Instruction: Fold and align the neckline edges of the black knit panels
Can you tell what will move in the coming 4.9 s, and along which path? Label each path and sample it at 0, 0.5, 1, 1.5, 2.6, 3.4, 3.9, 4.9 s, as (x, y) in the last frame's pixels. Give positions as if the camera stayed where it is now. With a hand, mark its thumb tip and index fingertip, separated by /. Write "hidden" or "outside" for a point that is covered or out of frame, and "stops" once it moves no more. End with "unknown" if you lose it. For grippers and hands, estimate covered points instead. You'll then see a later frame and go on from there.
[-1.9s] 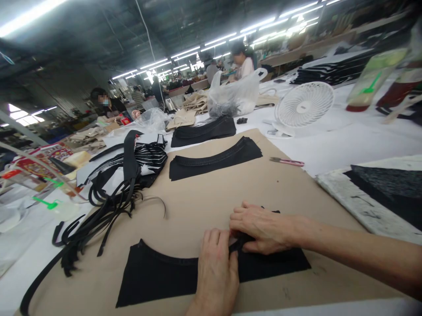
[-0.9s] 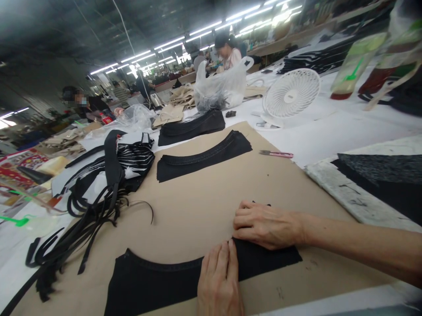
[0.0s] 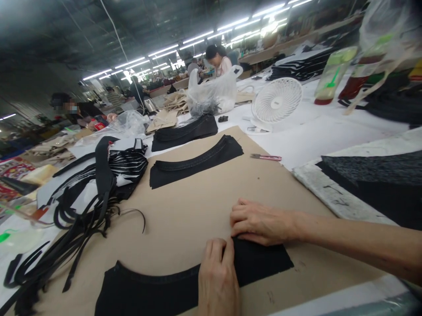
black knit panel with folded neckline: (188, 288) (186, 289) (195, 282) (197, 278) (256, 256) (258, 260) (205, 282) outside
left hand: (224, 257)/(234, 241) (222, 266)/(232, 242) (230, 246)/(242, 235) (228, 250)/(241, 230) (231, 247)/(245, 223) (235, 246)/(247, 221) (235, 258)/(243, 232) (199, 278)/(214, 263)
right hand: (240, 237)/(239, 242) (246, 238)/(233, 235) (249, 231)/(243, 230) (250, 224)/(250, 229) (258, 218)/(255, 222) (272, 218)/(250, 219) (269, 219)/(245, 217) (251, 257)/(224, 252)

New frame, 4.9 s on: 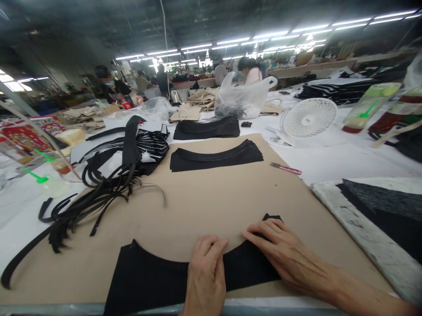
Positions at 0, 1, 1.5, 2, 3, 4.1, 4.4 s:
black knit panel with folded neckline: (185, 281) (197, 281) (199, 280) (198, 278) (193, 280) (189, 282) (187, 283)
left hand: (218, 252)/(232, 244) (228, 253)/(239, 257) (227, 254)/(238, 253) (228, 244)/(235, 253) (232, 253)/(241, 254) (225, 264)/(233, 250) (225, 271)/(234, 257)
right hand: (267, 247)/(242, 237) (261, 257)/(244, 254) (261, 258)/(246, 255) (261, 259)/(245, 254) (252, 255)/(243, 254) (254, 256)/(240, 252) (250, 256)/(243, 264)

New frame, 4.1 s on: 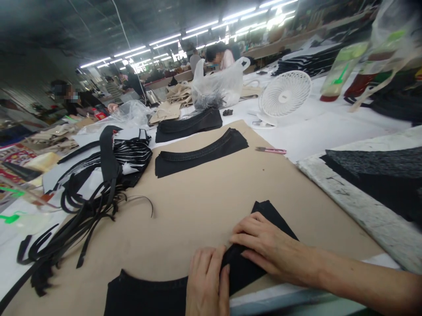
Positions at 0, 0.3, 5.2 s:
black knit panel with folded neckline: (183, 295) (184, 296) (156, 258)
right hand: (247, 250)/(233, 249) (243, 251)/(237, 260) unknown

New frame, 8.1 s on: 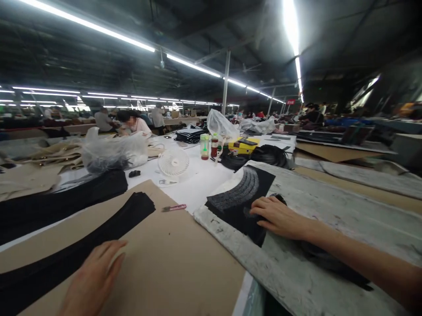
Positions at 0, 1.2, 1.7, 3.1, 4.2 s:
black knit panel with glue-coated edge: (290, 235) (294, 242) (283, 281) outside outside
left hand: (121, 254)/(127, 245) (250, 217)/(257, 238) (206, 295)/(196, 280) outside outside
right hand: (262, 222)/(252, 218) (288, 234)/(278, 236) (247, 298)/outside outside outside

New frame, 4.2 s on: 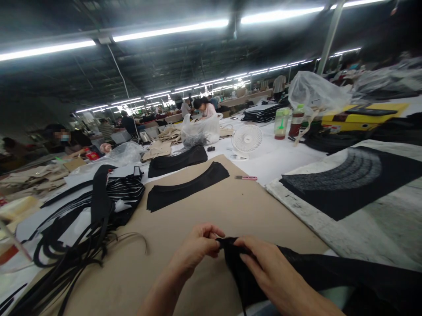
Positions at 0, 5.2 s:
black knit panel with glue-coated edge: (316, 272) (196, 282)
left hand: (218, 247)/(224, 239) (151, 312)/(163, 287)

